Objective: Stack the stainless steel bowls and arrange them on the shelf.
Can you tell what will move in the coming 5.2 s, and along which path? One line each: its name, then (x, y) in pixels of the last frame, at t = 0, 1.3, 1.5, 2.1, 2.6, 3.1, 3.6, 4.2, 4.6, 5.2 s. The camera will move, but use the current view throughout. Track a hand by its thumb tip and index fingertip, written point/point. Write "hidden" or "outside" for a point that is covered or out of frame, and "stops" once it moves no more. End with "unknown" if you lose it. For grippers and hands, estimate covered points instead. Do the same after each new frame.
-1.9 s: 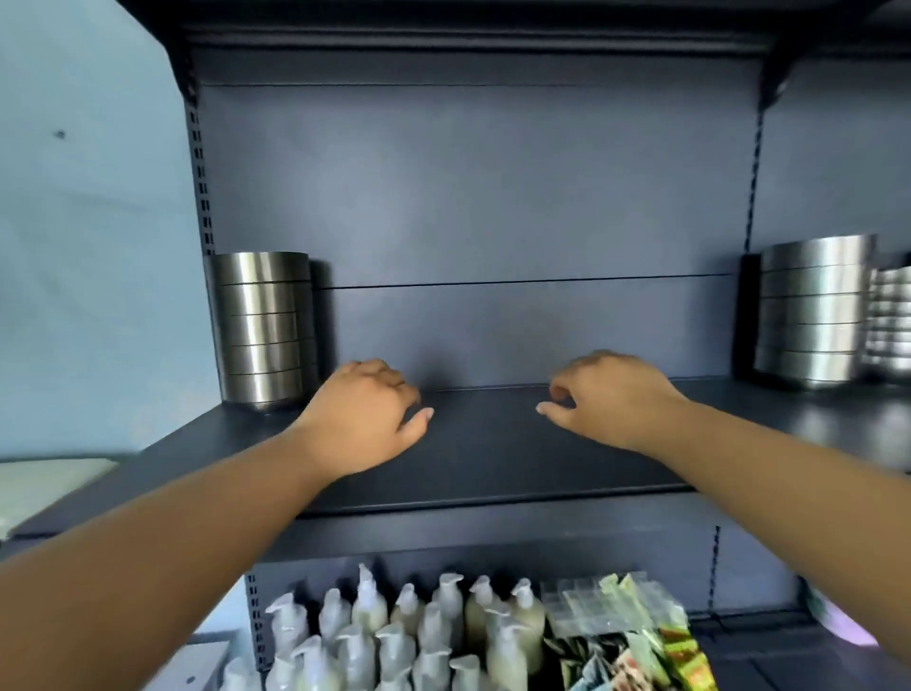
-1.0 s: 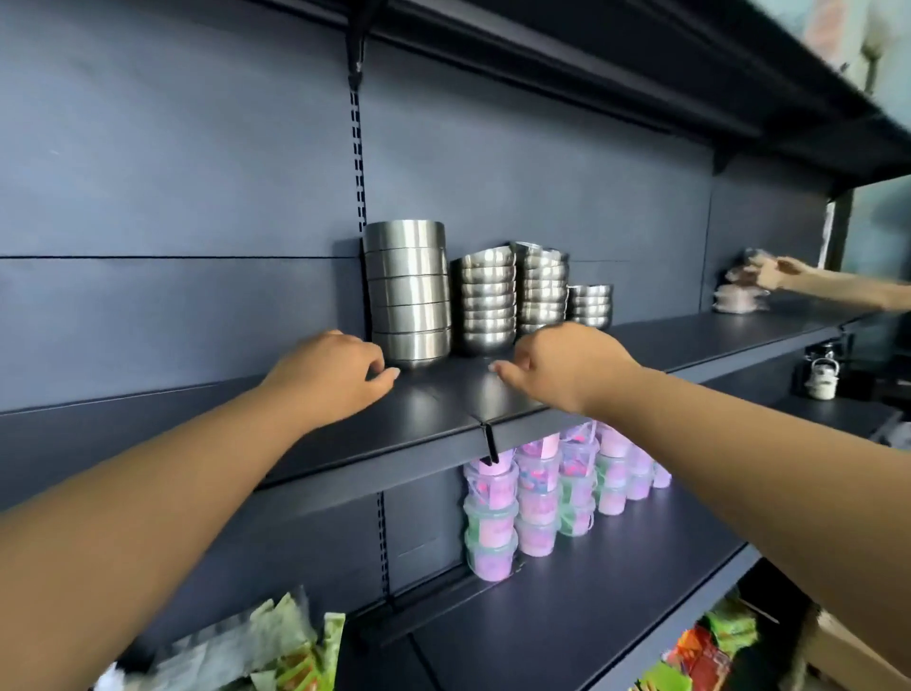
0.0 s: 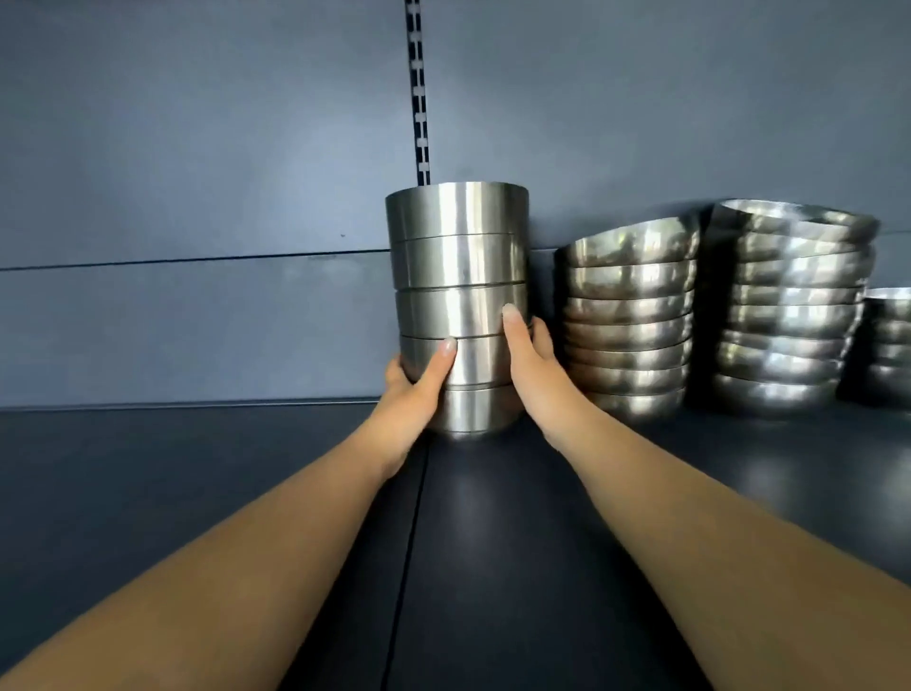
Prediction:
stack of five large straight-sided steel bowls: (461, 306) (436, 315) (384, 327) outside outside outside outside outside outside outside
left hand: (455, 332)/(409, 340) (418, 354)/(403, 338) (359, 369)/(354, 346) outside outside outside outside outside outside outside
right hand: (502, 305)/(527, 308) (456, 329)/(472, 325) (394, 350)/(428, 338) outside/(38, 408) outside outside outside outside outside outside

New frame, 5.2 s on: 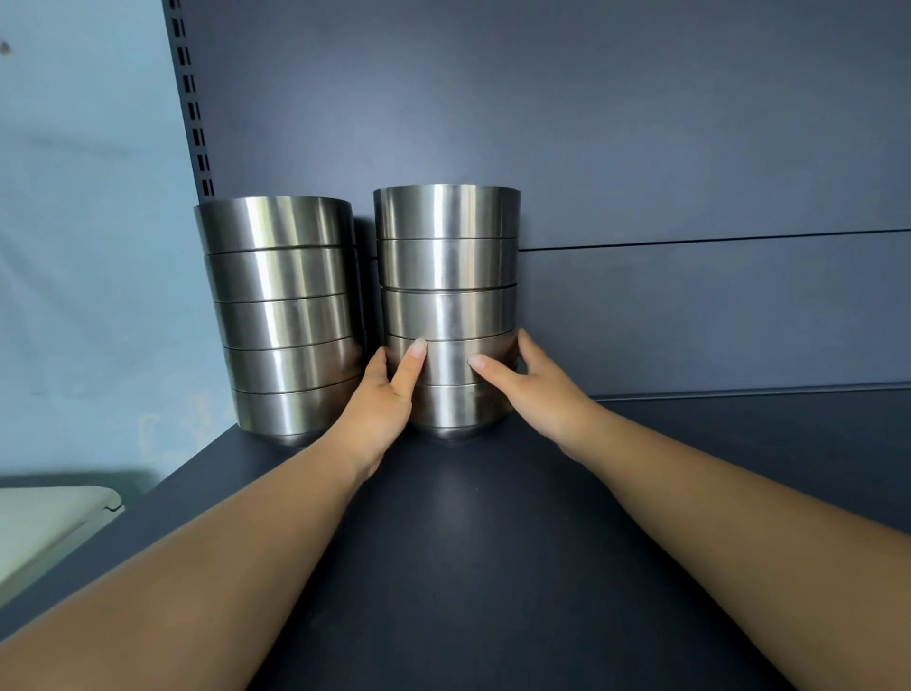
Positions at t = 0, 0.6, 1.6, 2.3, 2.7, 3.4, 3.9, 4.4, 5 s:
stack of seven rounded steel bowls: outside outside outside outside outside outside outside (655, 337) (588, 335)
left hand: (418, 338)/(380, 343) (557, 437)/(521, 406) outside outside outside outside outside (826, 244)/(660, 302) (610, 274)/(561, 280)
right hand: (471, 348)/(506, 320) (699, 416)/(695, 403) outside outside outside outside outside (790, 280)/(733, 312) (676, 298)/(640, 288)

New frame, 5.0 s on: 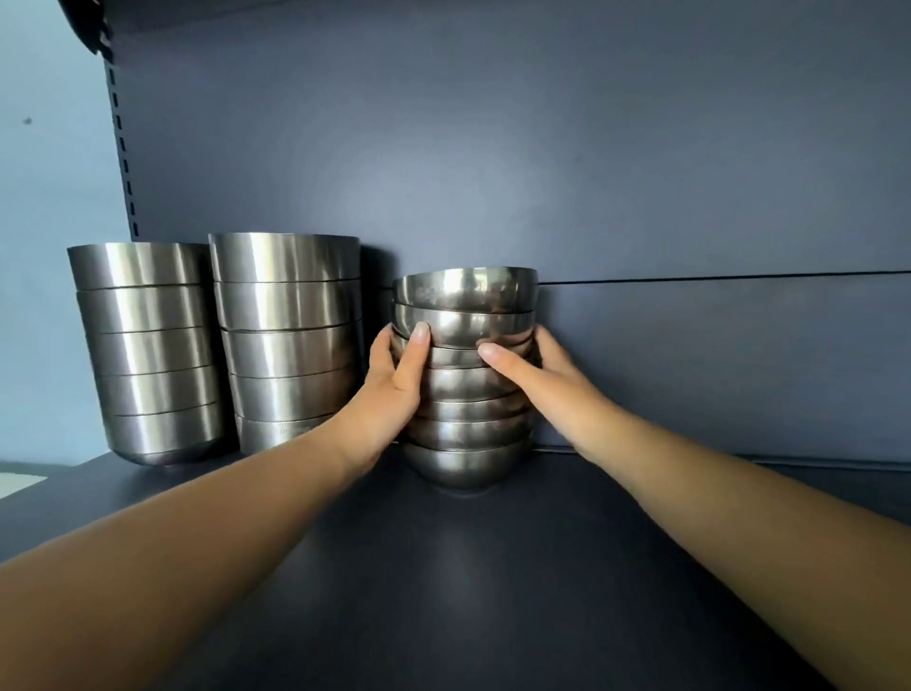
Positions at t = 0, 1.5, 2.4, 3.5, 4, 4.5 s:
left hand: (422, 319)/(413, 321) (414, 283)/(413, 285) (464, 261)/(406, 239) (475, 435)/(443, 410) (434, 421)/(423, 399) (418, 456)/(374, 429)
right hand: (475, 348)/(485, 333) (491, 316)/(479, 306) (481, 281)/(483, 296) (485, 396)/(486, 393) (478, 405)/(488, 393) (510, 413)/(532, 396)

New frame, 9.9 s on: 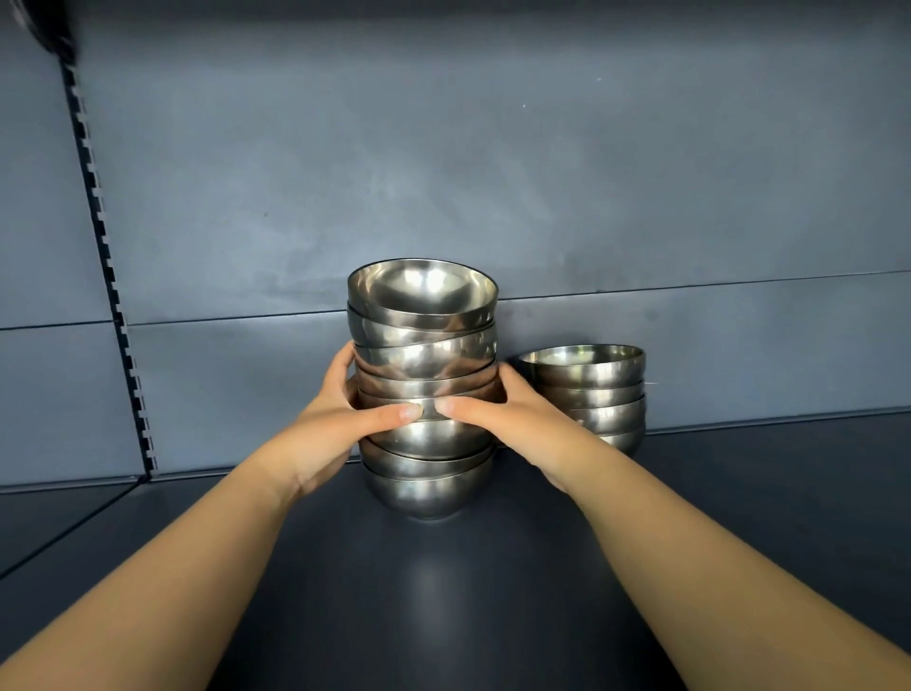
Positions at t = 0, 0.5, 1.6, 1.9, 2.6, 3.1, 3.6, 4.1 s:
left hand: (412, 424)/(386, 338) (388, 335)/(389, 308) (413, 304)/(374, 290) (408, 320)/(382, 311) (417, 367)/(370, 308) (430, 469)/(398, 367) (426, 469)/(382, 369) (428, 462)/(412, 413)
right hand: (437, 405)/(444, 372) (444, 317)/(462, 307) (437, 310)/(455, 265) (438, 299)/(445, 291) (456, 326)/(435, 301) (437, 407)/(444, 319) (440, 420)/(463, 302) (441, 422)/(454, 331)

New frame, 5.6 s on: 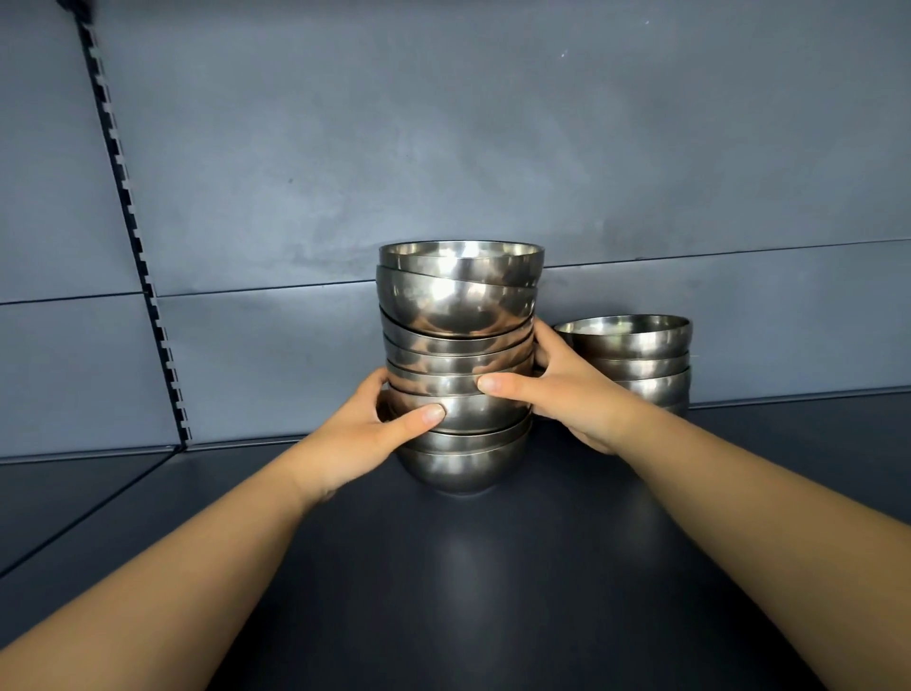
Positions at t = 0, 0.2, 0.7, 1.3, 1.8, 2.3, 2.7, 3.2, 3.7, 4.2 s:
stack of eight rounded steel bowls: (460, 368) (460, 369) (460, 368) (464, 361) (461, 364) (463, 365) (464, 367) (465, 365) (458, 366) (119, 384)
left hand: (439, 412)/(430, 377) (447, 408)/(438, 366) (452, 396)/(423, 343) (439, 284)/(416, 258) (427, 310)/(406, 275) (441, 298)/(438, 285) (437, 296)/(435, 291) (462, 371)/(423, 315) (456, 400)/(424, 351) (103, 426)/(126, 370)
right hand: (479, 390)/(481, 333) (475, 386)/(478, 334) (490, 353)/(482, 332) (488, 271)/(491, 239) (503, 273)/(494, 252) (491, 268)/(491, 280) (500, 261)/(485, 278) (518, 329)/(486, 305) (494, 366)/(473, 333) (96, 392)/(166, 342)

